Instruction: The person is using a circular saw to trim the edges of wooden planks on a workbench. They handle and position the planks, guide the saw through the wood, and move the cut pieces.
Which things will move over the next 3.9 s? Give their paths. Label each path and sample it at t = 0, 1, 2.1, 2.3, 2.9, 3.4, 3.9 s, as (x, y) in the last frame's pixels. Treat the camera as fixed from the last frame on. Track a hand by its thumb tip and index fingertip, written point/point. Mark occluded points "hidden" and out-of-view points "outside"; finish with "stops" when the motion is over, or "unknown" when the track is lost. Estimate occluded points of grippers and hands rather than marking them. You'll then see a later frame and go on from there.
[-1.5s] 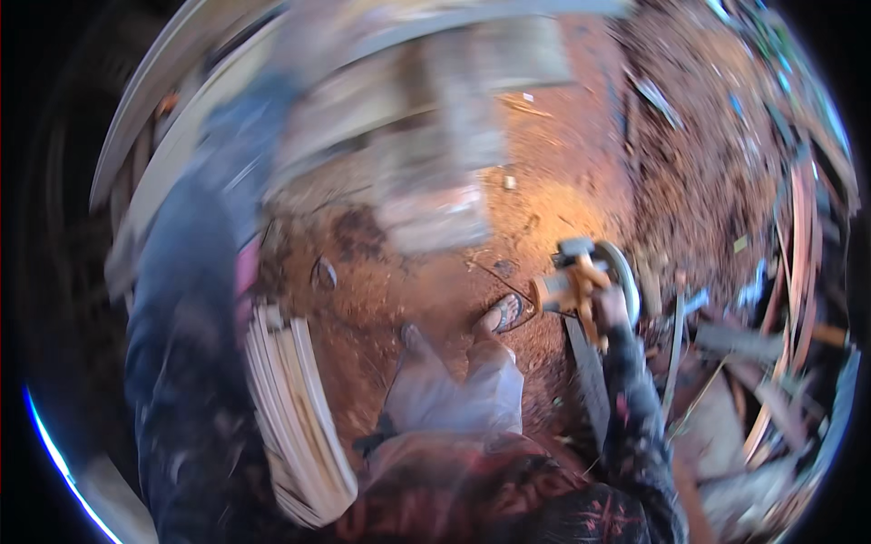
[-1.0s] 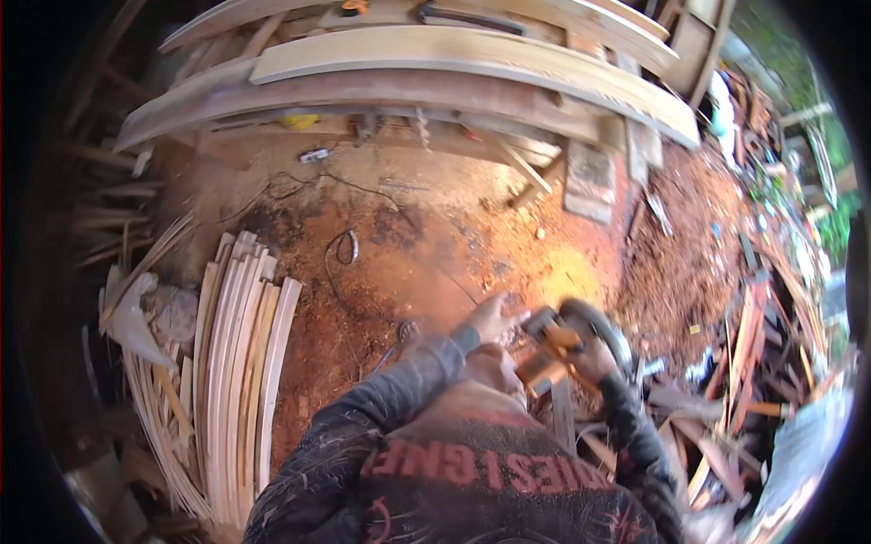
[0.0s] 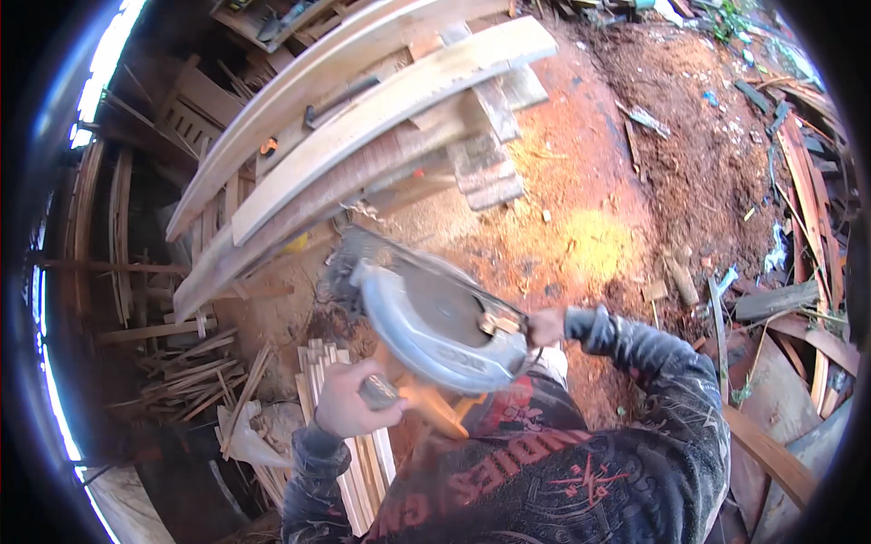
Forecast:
orange circular saw: (425, 340) (499, 292) (566, 367) (557, 358) (574, 362) (574, 388) (545, 389)
left hand: (406, 404)/(384, 384) (503, 377)/(491, 357) (540, 419)/(541, 409) (548, 412)/(545, 406) (575, 421)/(575, 417) (537, 438)/(540, 433) (498, 432)/(501, 427)
right hand: (522, 356)/(521, 344) (570, 357)/(574, 350) (604, 360)/(619, 353) (612, 349)/(615, 334) (644, 383)/(659, 363) (648, 379)/(664, 368) (564, 359)/(560, 365)

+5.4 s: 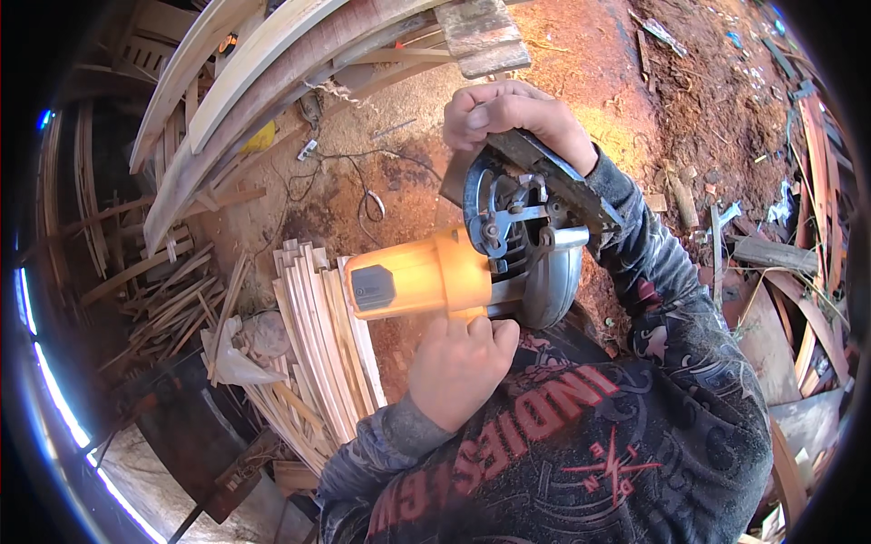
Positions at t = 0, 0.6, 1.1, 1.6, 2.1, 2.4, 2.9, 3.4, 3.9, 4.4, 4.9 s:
orange circular saw: (476, 258) (487, 261) (474, 269) (475, 254) (480, 249) (475, 243) (478, 243) (489, 245) (505, 241) (497, 236) (479, 226)
left hand: (488, 342)/(486, 346) (497, 346)/(495, 350) (495, 342)/(493, 342) (500, 332)/(495, 331) (498, 325)/(497, 323) (494, 326)/(492, 325) (493, 329)/(493, 330) (502, 332)/(500, 336) (512, 335)/(510, 329) (509, 324)/(508, 323) (516, 301)/(510, 282)
right hand: (474, 118)/(479, 140) (490, 42)/(546, 83) (510, 227)/(518, 207) (522, 222)/(523, 199) (505, 211)/(525, 200) (523, 151)/(533, 124) (603, 35)/(582, 61) (586, 47)/(569, 82) (588, 49)/(570, 86) (611, 91)/(606, 117) (463, 169)/(508, 159)

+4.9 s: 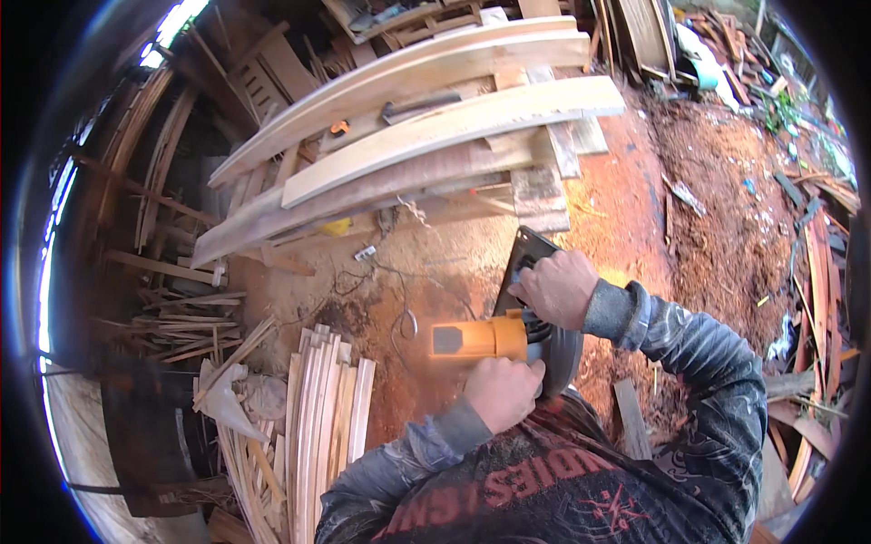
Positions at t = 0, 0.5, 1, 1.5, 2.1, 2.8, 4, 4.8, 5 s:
orange circular saw: (514, 333) (514, 329) (459, 342) (433, 367) (580, 267) (655, 255) (619, 117) (618, 129) (616, 130)
pale wooden plank: (442, 129) (442, 129) (442, 129) (442, 129) (442, 129) (469, 122) (501, 135) (507, 138) (507, 139)
left hand: (528, 392)/(527, 378) (530, 389)/(521, 369) (478, 375)/(462, 362) (463, 389)/(444, 383) (596, 289)/(577, 280) (455, 158)/(458, 107) (467, 112)/(457, 115) stops
right hand: (513, 293)/(542, 292) (526, 282)/(547, 288) (521, 346)/(512, 348) (487, 346)/(482, 359) (586, 375)/(593, 338) (667, 281)/(667, 279) (650, 131)/(648, 140) (659, 142)/(653, 144) (657, 142)/(655, 143)

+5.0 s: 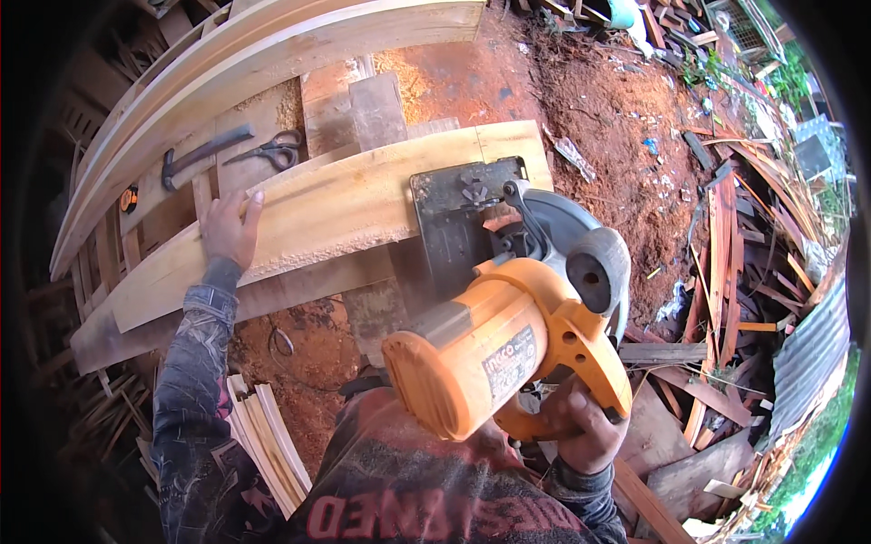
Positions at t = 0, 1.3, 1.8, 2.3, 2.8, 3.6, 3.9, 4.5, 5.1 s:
orange circular saw: (510, 313) (510, 304) (507, 298) (505, 289) (501, 271) (491, 242) (493, 227) (489, 216) (487, 205)
pale wooden plank: (327, 211) (329, 213) (330, 214) (327, 213) (322, 220) (323, 228) (321, 228) stops
right hand: (569, 404)/(568, 372) (572, 398)/(572, 367) (574, 391)/(568, 363) (572, 383)/(565, 356) (575, 366)/(568, 337) (562, 341)/(561, 313) (563, 334)/(557, 305) (564, 322)/(554, 295) (565, 308)/(554, 286)

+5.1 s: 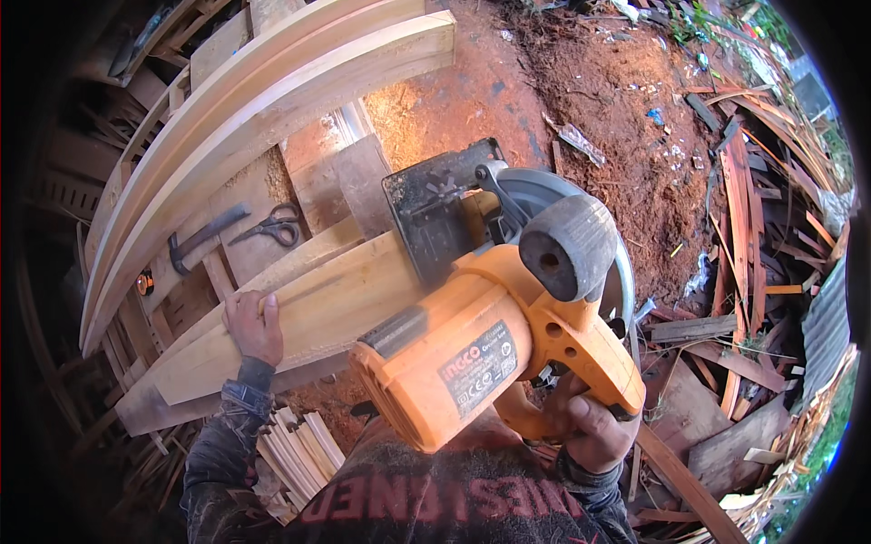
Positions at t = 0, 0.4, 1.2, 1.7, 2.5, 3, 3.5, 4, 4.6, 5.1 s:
orange circular saw: (497, 303) (493, 296) (482, 262) (645, 215) (588, 422) (599, 416) (592, 382) (590, 385) (576, 438) (581, 443)
pale wooden plank: (338, 302) (337, 301) (312, 314) (311, 275) (278, 248) (272, 289) (197, 381) (130, 339) (321, 283) (310, 273)
left hand: (272, 299)/(266, 298) (272, 300)/(266, 299) (272, 301)/(267, 301) (263, 280)/(257, 284) (204, 376)/(208, 364) (194, 368)/(207, 340) (134, 456)/(138, 426) (124, 402)/(125, 357) (328, 245)/(305, 250) (333, 294)/(308, 229)
right hand: (573, 407)/(567, 374) (574, 401)/(566, 367) (567, 361)/(561, 321) (629, 268)/(622, 250) (616, 416)/(611, 419) (615, 401)/(605, 401) (610, 389)/(607, 385) (606, 393)/(605, 391) (584, 455)/(588, 445) (598, 483)/(597, 469)

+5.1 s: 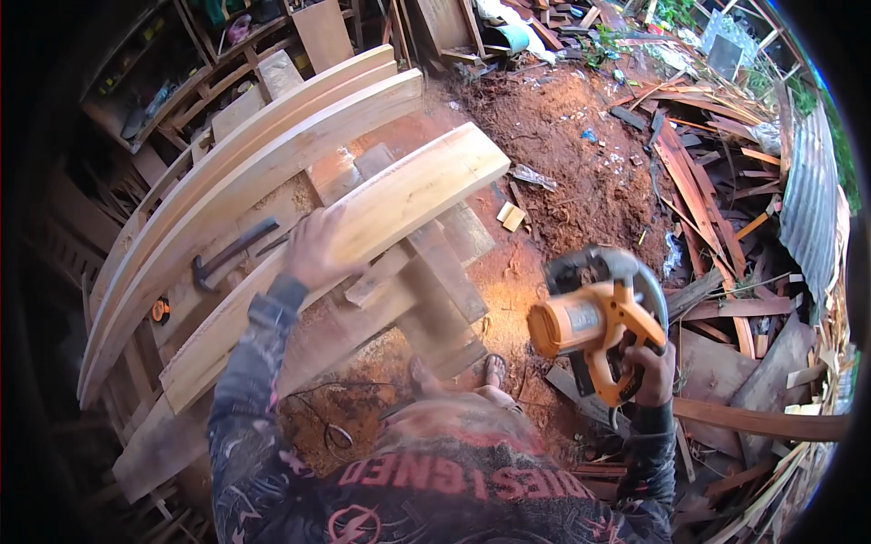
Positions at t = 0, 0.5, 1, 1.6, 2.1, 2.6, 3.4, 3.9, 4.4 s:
orange circular saw: (602, 320) (534, 234) (522, 224) (518, 229) (515, 227) (514, 219) (496, 196) (484, 181) (477, 172)
pale wooden plank: (343, 242) (347, 237) (361, 229) (367, 230) (368, 229) (367, 230) (364, 239) stops
left hand: (362, 257)/(342, 209) (349, 281)/(337, 222) (351, 279)/(337, 224) (349, 278)/(337, 223) (351, 281)/(337, 225) (351, 281)/(339, 225) stops
right hand: (638, 350)/(630, 343) (600, 262)/(583, 245) (585, 250)/(574, 246) (590, 255)/(577, 247) (587, 250)/(575, 243) (584, 242)/(572, 237) (570, 213)/(558, 213) (558, 197)/(544, 197) (553, 185)/(545, 187)

